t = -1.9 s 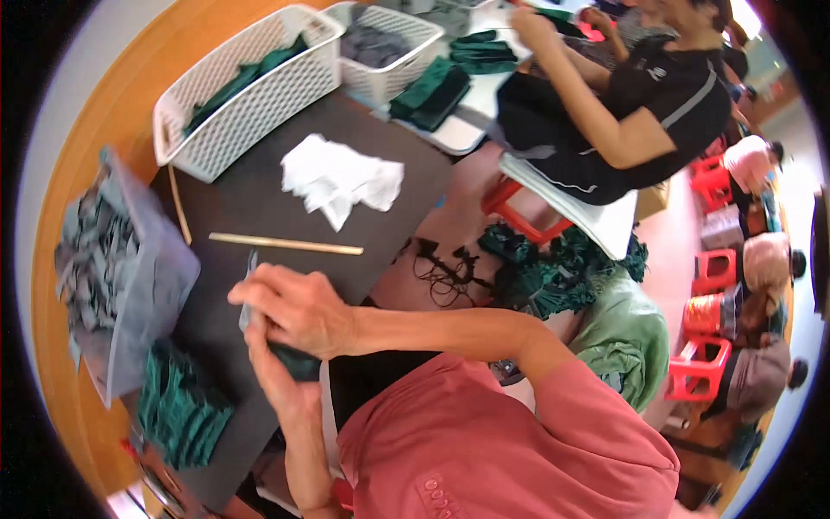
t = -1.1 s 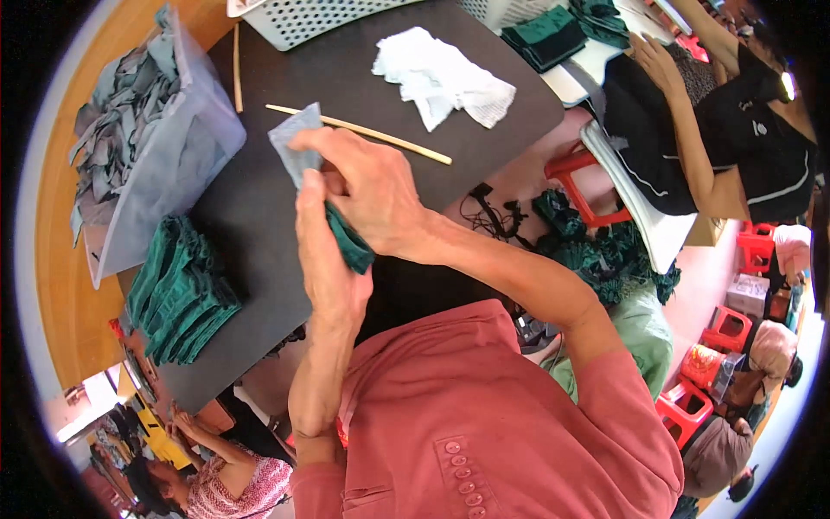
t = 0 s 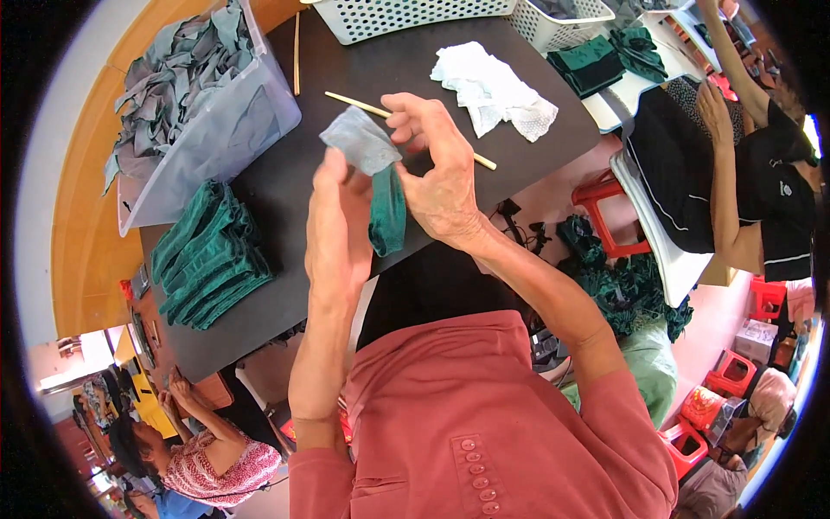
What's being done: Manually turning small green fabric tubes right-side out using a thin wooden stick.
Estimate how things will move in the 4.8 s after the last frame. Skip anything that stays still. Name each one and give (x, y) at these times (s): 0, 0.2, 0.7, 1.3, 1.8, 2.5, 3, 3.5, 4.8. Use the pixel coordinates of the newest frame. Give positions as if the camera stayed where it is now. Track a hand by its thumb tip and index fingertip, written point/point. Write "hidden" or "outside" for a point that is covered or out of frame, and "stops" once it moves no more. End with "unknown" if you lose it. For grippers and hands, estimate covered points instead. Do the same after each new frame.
green velvet tube with gray reverse: (383, 175) (391, 163) (395, 157) (393, 170) (394, 170) (388, 176) (388, 178) (386, 157) (382, 205)
left hand: (333, 148)/(374, 142) (381, 196)/(389, 187) (396, 194)/(413, 201) (371, 160)/(382, 180) (373, 153)/(375, 184) (352, 154)/(377, 168) (360, 150)/(375, 168) (384, 185)/(381, 154) (373, 168)/(398, 144)
right hand: (393, 157)/(386, 101) (390, 154)/(389, 106) (388, 138)/(372, 103) (392, 143)/(377, 117) (400, 147)/(400, 128) (382, 137)/(389, 125) (375, 144)/(377, 115) (389, 148)/(383, 125) (387, 157)/(365, 118)

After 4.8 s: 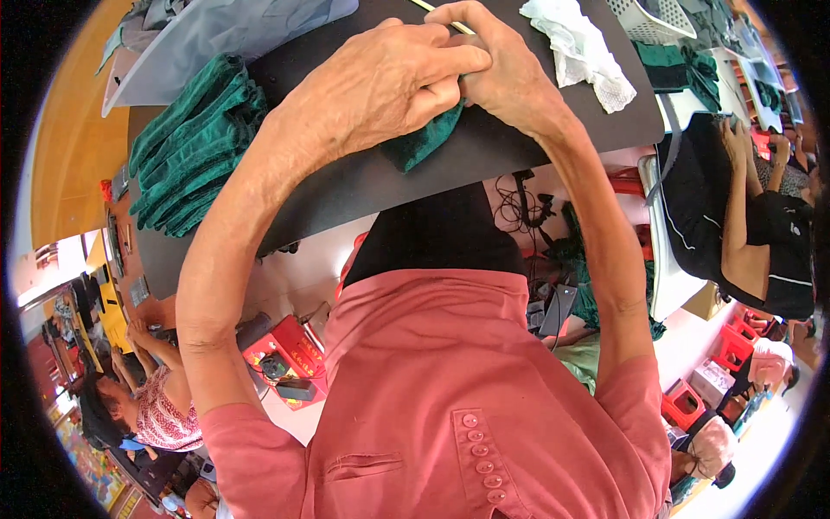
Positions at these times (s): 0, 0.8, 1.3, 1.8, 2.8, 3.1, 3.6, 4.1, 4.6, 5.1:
green velvet tube with gray reverse: (434, 125) (468, 58) (463, 37) (464, 38) (456, 38) (459, 37) (442, 43) (448, 52) (411, 69) (429, 61)
left hand: (442, 79)/(480, 62) (447, 65)/(475, 37) (436, 50)/(457, 17) (437, 50)/(426, 42) (431, 48)/(418, 44) (430, 49)/(423, 37) (416, 55)/(403, 53) (423, 58)/(413, 59) (384, 68)/(390, 63) (399, 70)/(406, 55)
right hand: (452, 75)/(439, 26) (443, 38)/(466, 6) (450, 24)/outside (449, 43)/(457, 16) (449, 43)/(465, 11) (450, 46)/(465, 4) (440, 51)/(440, 34) (446, 61)/(449, 31) (451, 70)/(430, 26) (462, 46)/(436, 17)

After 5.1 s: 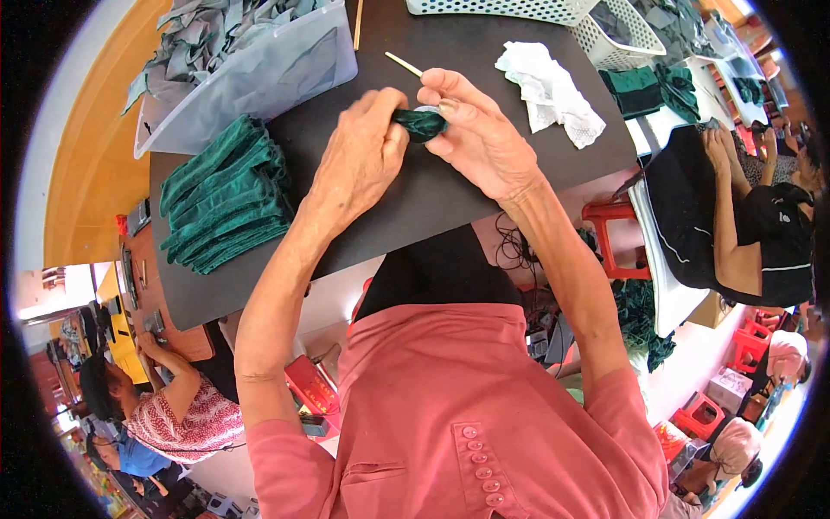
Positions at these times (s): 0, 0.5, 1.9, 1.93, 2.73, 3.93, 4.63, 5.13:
green velvet tube with gray reverse: (419, 123) (421, 120) (406, 128) (405, 126) (406, 128) (412, 134) (408, 141) (413, 157)
left hand: (395, 132)/(400, 117) (397, 130)/(405, 109) (389, 141)/(404, 119) (391, 140)/(405, 116) (384, 128)/(387, 117) (392, 147)/(394, 133) (391, 146)/(391, 147) (375, 161)/(381, 156)
right hand: (444, 111)/(422, 84) (452, 98)/(421, 85) (428, 131)/(410, 85) (429, 121)/(413, 80) (426, 127)/(414, 106) (416, 144)/(416, 119) (415, 138)/(414, 119) (423, 132)/(427, 141)

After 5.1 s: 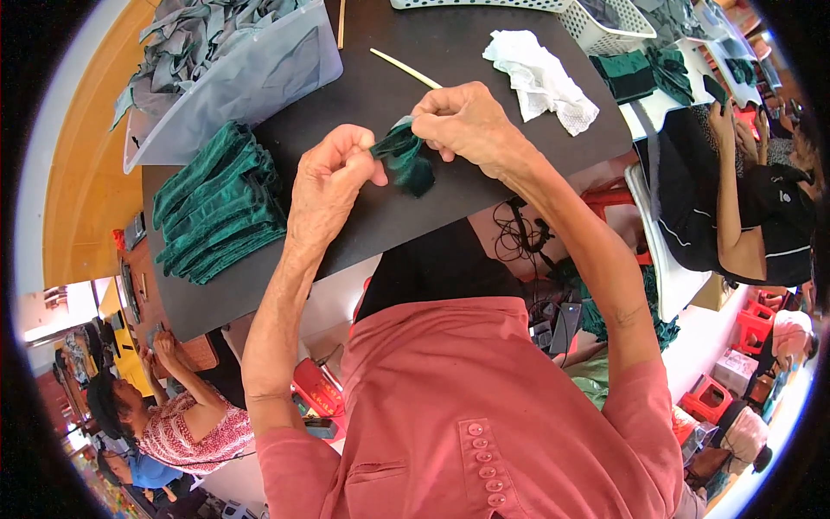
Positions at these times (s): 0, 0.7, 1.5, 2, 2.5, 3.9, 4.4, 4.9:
green velvet tube with gray reverse: (405, 153) (410, 156) (415, 160) (427, 127) (387, 168) (370, 181) (389, 166) (383, 175)
thin pale wooden stick: (450, 97) (450, 97) (450, 97) (450, 97) (450, 97) (440, 89) (479, 183) (477, 209)
left hand: (366, 160)/(372, 154) (384, 150)/(386, 132) (344, 197)/(366, 195) (367, 190)/(383, 163) (345, 208)/(363, 232) (374, 145)/(372, 141) (387, 187)/(378, 173) (371, 182)/(372, 174)
right hand: (413, 128)/(418, 136) (407, 125)/(414, 127) (461, 126)/(454, 135) (461, 87)/(459, 79) (406, 144)/(402, 139) (473, 113)/(473, 103) (518, 215)/(508, 193) (513, 243)/(493, 211)

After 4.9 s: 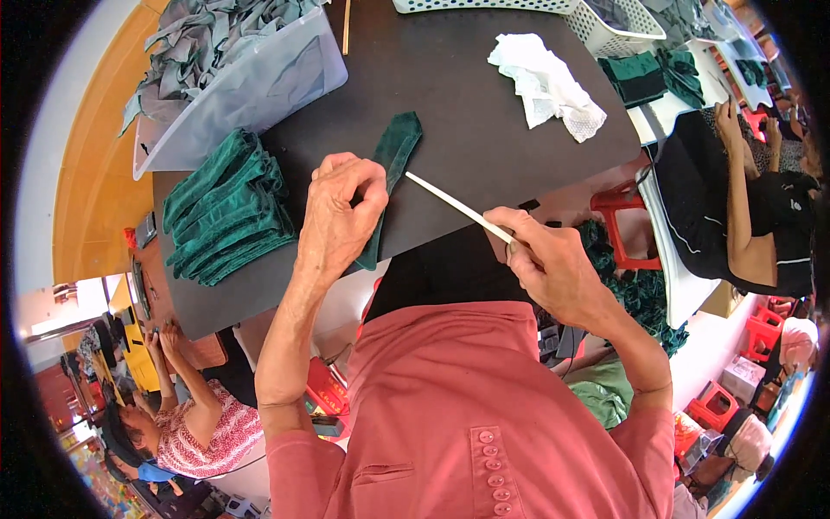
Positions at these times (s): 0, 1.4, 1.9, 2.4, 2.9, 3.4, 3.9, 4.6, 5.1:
green velvet tube with gray reverse: (386, 182) (410, 182) (424, 200) (418, 187) (409, 184) (411, 187) (403, 194) (393, 208) (398, 214)
thin pale wooden stick: (477, 218) (460, 229) (456, 221) (453, 222) (445, 215) (447, 209) (441, 215) (424, 222) (437, 228)
left hand: (374, 189)/(375, 181) (415, 228)/(412, 207) (425, 214)/(428, 220) (401, 206)/(417, 195) (396, 201)/(404, 214) (409, 211)/(409, 226) (378, 201)/(392, 184) (375, 204)/(397, 195) (364, 200)/(358, 162)
right hand: (515, 251)/(495, 219) (484, 256)/(472, 232) (476, 242)/(458, 226) (469, 238)/(455, 219) (458, 236)/(446, 218) (454, 223)/(447, 206) (446, 224)/(441, 208) (434, 232)/(426, 223) (448, 240)/(445, 227)

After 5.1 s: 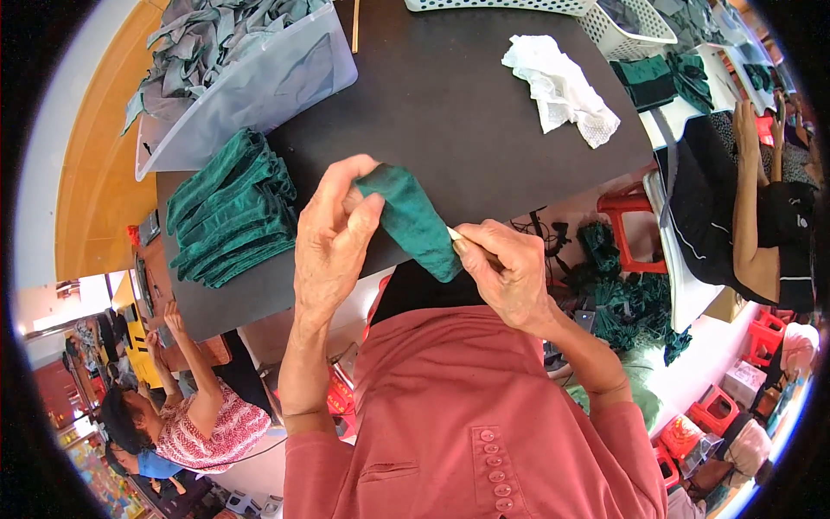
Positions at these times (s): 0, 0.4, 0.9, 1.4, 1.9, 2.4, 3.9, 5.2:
green velvet tube with gray reverse: (411, 218) (411, 215) (410, 218) (420, 212) (422, 231) (414, 229) (428, 240) (467, 220)
thin pale wooden stick: (453, 234) (455, 229) (456, 237) (463, 230) (453, 259) (452, 246) (453, 250) hidden
left hand: (376, 203)/(370, 163) (376, 203)/(365, 153) (358, 201)/(375, 190) (374, 199)/(382, 158) (389, 208)/(405, 205) (376, 204)/(394, 198) (405, 211)/(395, 217) (453, 194)/(463, 195)
right hand: (460, 245)/(457, 231) (460, 241)/(455, 231) (460, 247)/(457, 235) (464, 241)/(458, 229) (460, 254)/(444, 249) (455, 255)/(446, 246) (460, 250)/(442, 242) (473, 257)/(455, 246)

